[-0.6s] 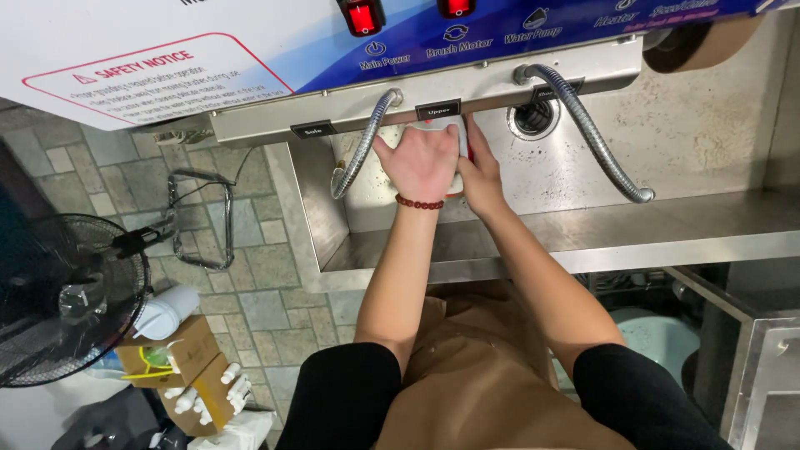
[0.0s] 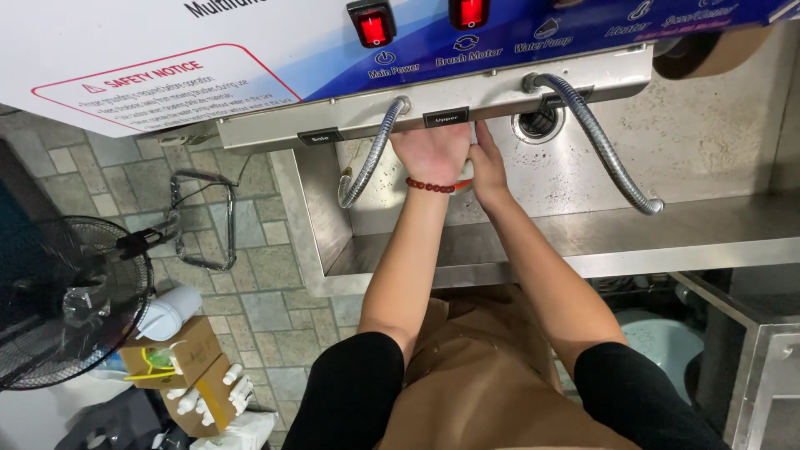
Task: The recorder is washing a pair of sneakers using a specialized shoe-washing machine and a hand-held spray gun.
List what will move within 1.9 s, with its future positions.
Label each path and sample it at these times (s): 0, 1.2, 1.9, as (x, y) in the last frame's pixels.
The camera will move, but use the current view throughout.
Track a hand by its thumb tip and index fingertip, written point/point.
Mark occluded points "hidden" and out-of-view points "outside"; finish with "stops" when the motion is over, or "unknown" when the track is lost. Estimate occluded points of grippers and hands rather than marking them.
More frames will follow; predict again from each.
white sneaker with black stripes and orange heel: (462, 140) (451, 196) (428, 176)
left hand: (388, 106)/(426, 75) (405, 207)/(435, 196) (366, 171)/(401, 149)
right hand: (468, 147)/(475, 112) (488, 145)/(481, 116) (492, 91)/(458, 88)

